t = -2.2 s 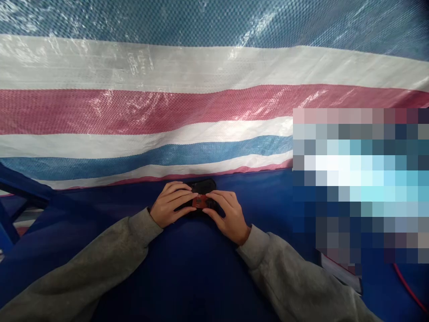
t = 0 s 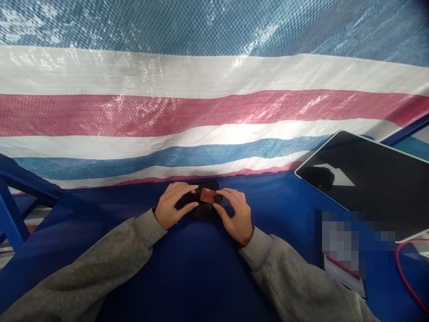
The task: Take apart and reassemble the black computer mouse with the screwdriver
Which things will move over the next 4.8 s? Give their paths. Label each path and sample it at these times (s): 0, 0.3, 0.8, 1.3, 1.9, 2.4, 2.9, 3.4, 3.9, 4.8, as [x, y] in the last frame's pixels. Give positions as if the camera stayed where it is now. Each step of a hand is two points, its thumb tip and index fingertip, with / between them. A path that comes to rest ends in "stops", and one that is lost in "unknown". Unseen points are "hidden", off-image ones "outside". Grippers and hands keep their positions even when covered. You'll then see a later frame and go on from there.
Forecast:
black mouse top shell: [206, 186] [206, 186] [206, 186] [201, 187] [203, 187] [202, 193] [202, 198] [204, 202] [202, 206] [202, 207]
small circuit board: [208, 196] [206, 206] [204, 208] [205, 209] [205, 209] [205, 209] [203, 212] hidden hidden hidden
left hand: [197, 204]/[198, 189] [200, 218]/[196, 214] [199, 217]/[198, 216] [191, 196]/[192, 193] [189, 193]/[191, 193] [192, 195]/[193, 190] [193, 191]/[193, 185] [199, 223]/[202, 186] [200, 220]/[204, 191] [200, 219]/[203, 193]
right hand: [218, 203]/[216, 194] [216, 209]/[213, 203] [213, 211]/[211, 203] [215, 207]/[212, 201] [216, 205]/[212, 199] [217, 206]/[217, 187] [209, 211]/[213, 187] [212, 213]/[213, 189] [208, 217]/[204, 196] [208, 217]/[203, 197]

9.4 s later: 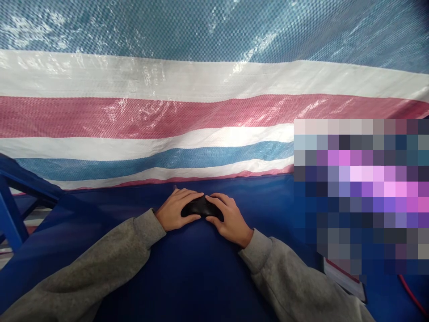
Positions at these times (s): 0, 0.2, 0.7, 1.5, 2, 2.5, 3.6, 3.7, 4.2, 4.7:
black mouse base: hidden hidden hidden hidden [203, 211] [201, 204] stops
left hand: [200, 216]/[203, 195] [201, 217]/[204, 196] [200, 217]/[202, 192] [200, 216]/[201, 198] [199, 212]/[202, 196] [194, 197]/[195, 192] [183, 172]/[181, 166] [184, 174]/[182, 168] [185, 181]/[182, 172] [185, 183]/[181, 173]
right hand: [209, 216]/[205, 198] [208, 216]/[206, 198] [209, 215]/[206, 195] [211, 216]/[208, 196] [212, 213]/[207, 195] [208, 212]/[207, 192] [211, 212]/[208, 201] [210, 213]/[207, 205] [211, 211]/[207, 212] [212, 210]/[210, 213]

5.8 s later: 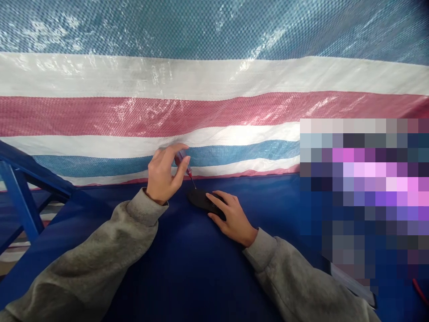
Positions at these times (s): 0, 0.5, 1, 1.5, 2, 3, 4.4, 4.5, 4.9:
small clear-handled screwdriver: [186, 167] [188, 172] [191, 176] [193, 174] [188, 174] stops
left hand: [189, 160]/[188, 150] [192, 170]/[197, 160] [195, 174]/[201, 165] [195, 164]/[197, 163] [188, 159]/[189, 164] [185, 156]/[194, 171] [187, 158]/[194, 172] [188, 159]/[195, 169] [187, 159]/[194, 169]

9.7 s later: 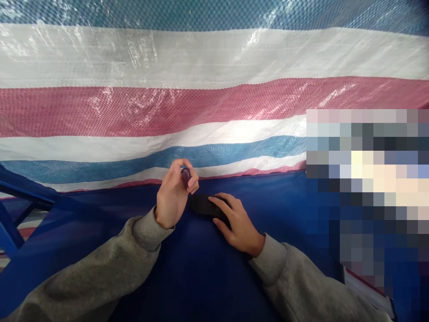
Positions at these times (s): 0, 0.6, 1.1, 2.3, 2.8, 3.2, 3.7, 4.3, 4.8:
left hand: [182, 163]/[192, 172] [184, 164]/[193, 175] [181, 165]/[194, 175] [205, 212]/[206, 194] stops
right hand: [217, 218]/[209, 199] [217, 218]/[209, 199] [217, 218]/[209, 199] [216, 210]/[213, 196] [220, 209]/[213, 203] [221, 205]/[218, 206] [223, 204]/[220, 208] stops

